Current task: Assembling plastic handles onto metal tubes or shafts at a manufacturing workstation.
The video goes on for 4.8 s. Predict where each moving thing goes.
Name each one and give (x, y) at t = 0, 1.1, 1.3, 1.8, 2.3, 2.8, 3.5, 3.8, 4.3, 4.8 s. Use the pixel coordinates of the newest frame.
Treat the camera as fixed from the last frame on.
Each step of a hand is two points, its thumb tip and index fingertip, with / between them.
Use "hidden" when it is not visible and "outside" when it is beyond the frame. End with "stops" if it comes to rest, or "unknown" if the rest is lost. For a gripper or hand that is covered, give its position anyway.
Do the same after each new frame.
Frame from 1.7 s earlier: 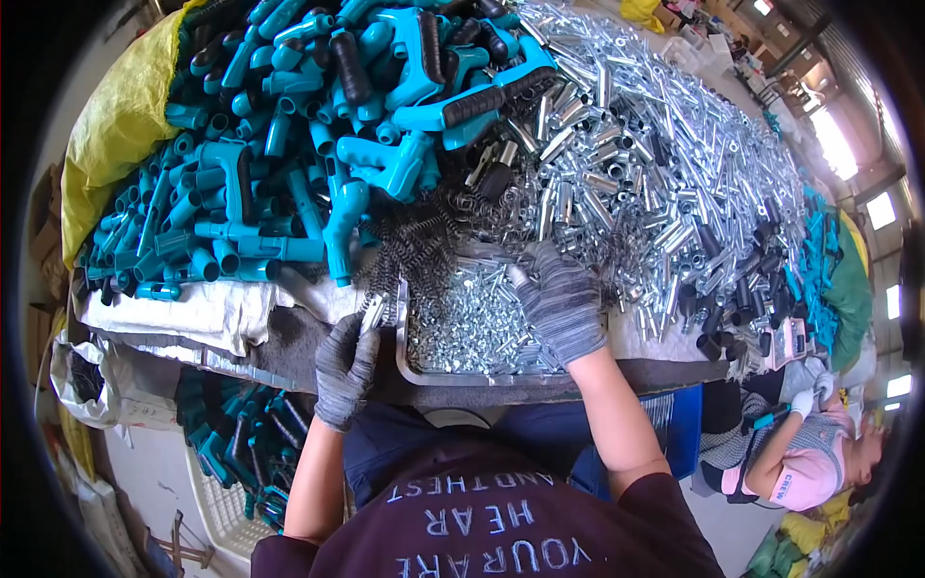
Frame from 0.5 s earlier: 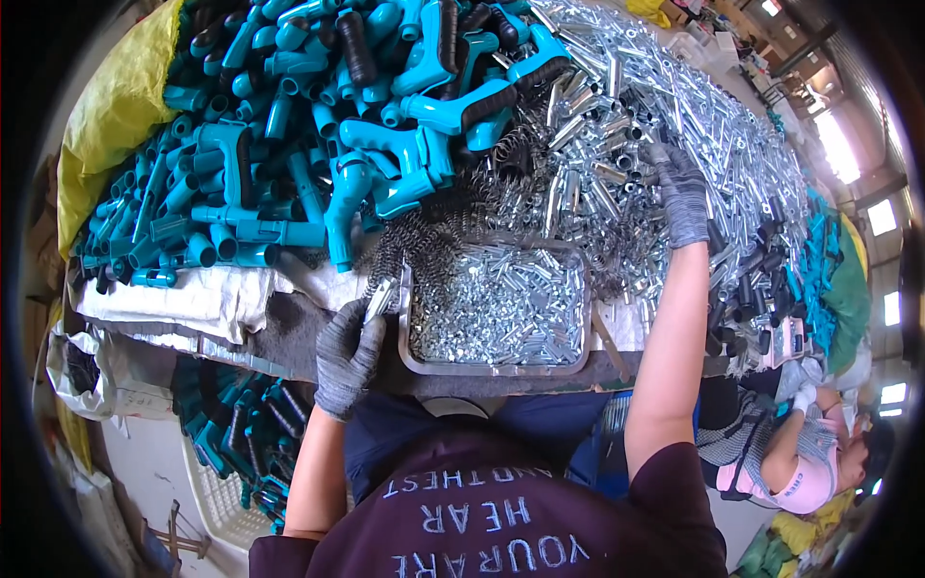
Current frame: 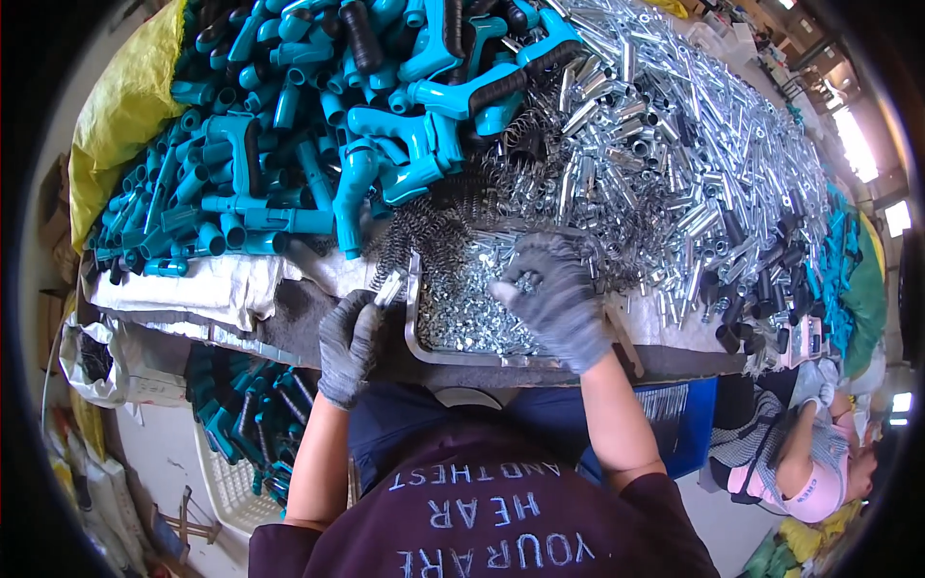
chrome valve stem: (389, 289) (424, 311) (380, 276) (368, 272) (344, 287) (487, 342) (467, 344) (482, 358) (490, 353) (482, 343)
thin metal rod: hidden hidden hidden hidden (668, 410) (527, 336) (578, 309) (543, 331) (528, 330) hidden
left hand: (374, 310)/(378, 311) (434, 331)/(416, 317) (352, 302)/(365, 304) (345, 298)/(357, 299) (339, 306)/(351, 306) (501, 375)/(492, 357) (438, 362)/(443, 365) (466, 374)/(462, 362) (467, 372)/(464, 365) (453, 366)/(451, 359)
right hand: (499, 290)/(514, 274) (562, 438)/(532, 418) (624, 415)/(607, 418) (598, 406)/(601, 407) (670, 412)/(665, 410) (537, 335)/(524, 334) (670, 284)/(639, 279) (588, 301)/(560, 308) (529, 330)/(509, 319) (532, 310)/(505, 297)

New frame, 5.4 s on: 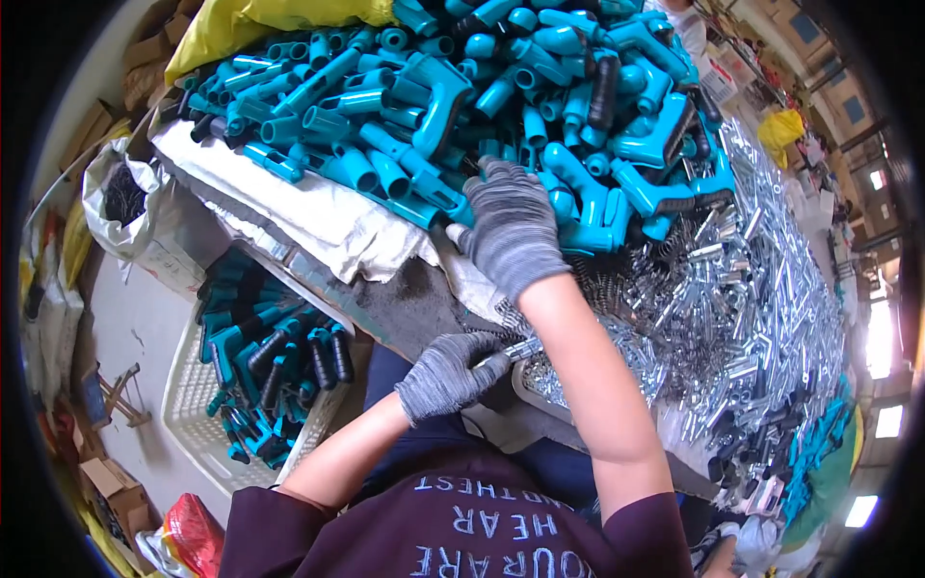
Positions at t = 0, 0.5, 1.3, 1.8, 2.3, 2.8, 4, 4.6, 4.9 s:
chrome valve stem: (517, 351) (524, 347) (553, 416) hidden hidden hidden hidden hidden hidden
teal slotted plastic barrel: (445, 198) (663, 314) (611, 413) (593, 408) (588, 406) (572, 357) (593, 366) (598, 426) (594, 442)
small metal pin: hidden hidden hidden hidden hidden hidden (598, 371) (620, 419) (599, 438)
left hand: (501, 359)/(502, 347) (501, 362)/(500, 364) (566, 399)/(557, 400) (556, 381)/(548, 395) (576, 422)/(563, 401) (561, 378)/(550, 354) (582, 391)/(570, 362) (545, 416)/(583, 406) (545, 430)/(578, 429)
right hand: (461, 227)/(472, 187) (662, 322)/(668, 294) (639, 403)/(617, 396) (629, 398)/(596, 396) (619, 396)/(590, 391) (610, 393)/(622, 374) (597, 384)/(610, 378) (633, 417)/(637, 408) (607, 440)/(610, 430)

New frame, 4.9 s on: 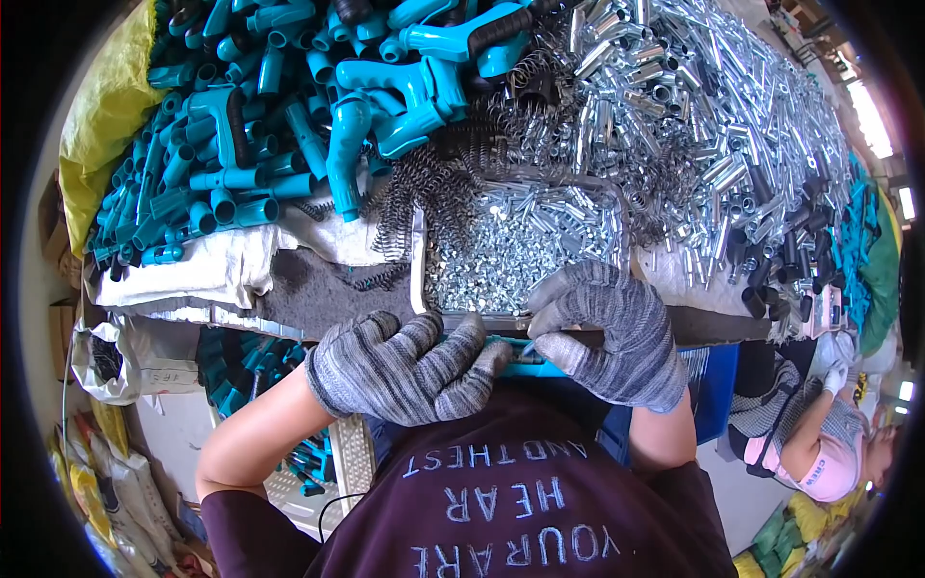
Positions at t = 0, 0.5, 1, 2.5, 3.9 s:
teal slotted plastic barrel: (517, 357) (495, 346) (542, 308) (533, 249) (546, 281)
chrome metal tube: hidden hidden (726, 234) (711, 199) (564, 372)
left hand: (460, 360)/(494, 346) (462, 348)/(487, 342) (522, 344)/(516, 316) (530, 296)/(518, 258) (536, 286)/(527, 273)
right hand: (541, 346)/(540, 331) (521, 362)/(529, 343) (717, 254)/(722, 251) (713, 220)/(711, 199) (568, 286)/(536, 288)

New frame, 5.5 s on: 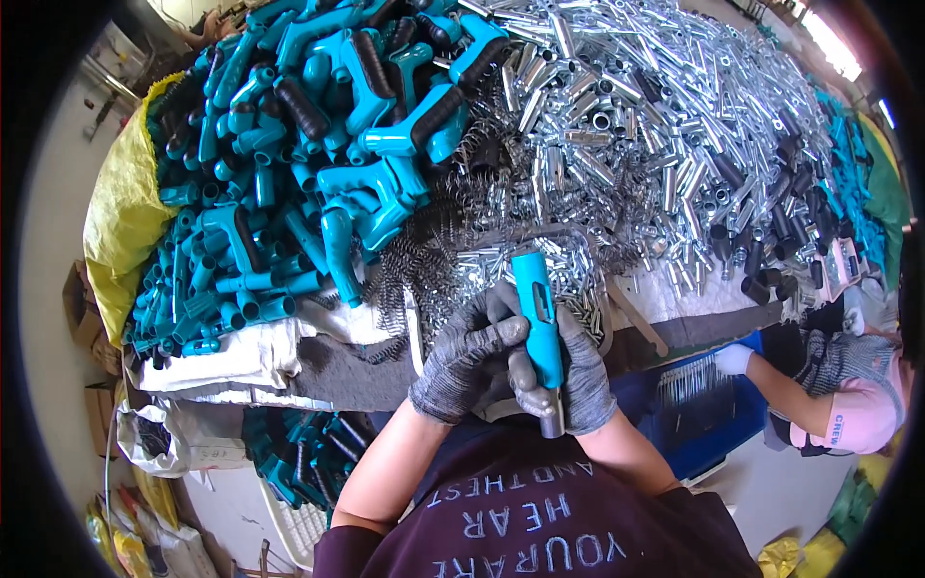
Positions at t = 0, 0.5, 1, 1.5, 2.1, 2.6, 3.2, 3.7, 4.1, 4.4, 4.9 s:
teal slotted plastic barrel: (539, 318) (626, 275) (633, 279) (610, 290) (543, 379) (572, 336) (538, 348) (538, 343) (515, 357) (521, 365) (523, 411)
chrome metal tube: (551, 415) (586, 349) (595, 360) (594, 375) hidden hidden hidden hidden hidden hidden (576, 459)
black plastic sleeve: (483, 153) (483, 153) (472, 151) (461, 149) (501, 344) (562, 310) (528, 332) (526, 326) (500, 341) (502, 344) (499, 381)
teal pistol-grip handle: (337, 238) (337, 238) (337, 238) (337, 238) (337, 238) (337, 238) (337, 238) (338, 230) (355, 198) (458, 220) (400, 306)
left hand: (525, 319)/(518, 314) (601, 349)/(588, 361) (501, 167)/(472, 164) (436, 134)/(454, 159) (509, 321)/(503, 324) (451, 251)/(425, 246) (494, 288)/(495, 267) (342, 244)/(304, 219) (377, 201)/(324, 160) (467, 237)/(417, 173) (484, 285)/(435, 270)
right hand: (570, 303)/(513, 326) (650, 273)/(610, 264) (653, 278)/(612, 273) (630, 286)/(592, 290) (544, 384)/(521, 385) (582, 323)/(548, 319) (530, 352)/(518, 338) (527, 345)/(520, 332) (501, 360)/(499, 340) (498, 364)/(502, 339) (533, 366)/(468, 411)

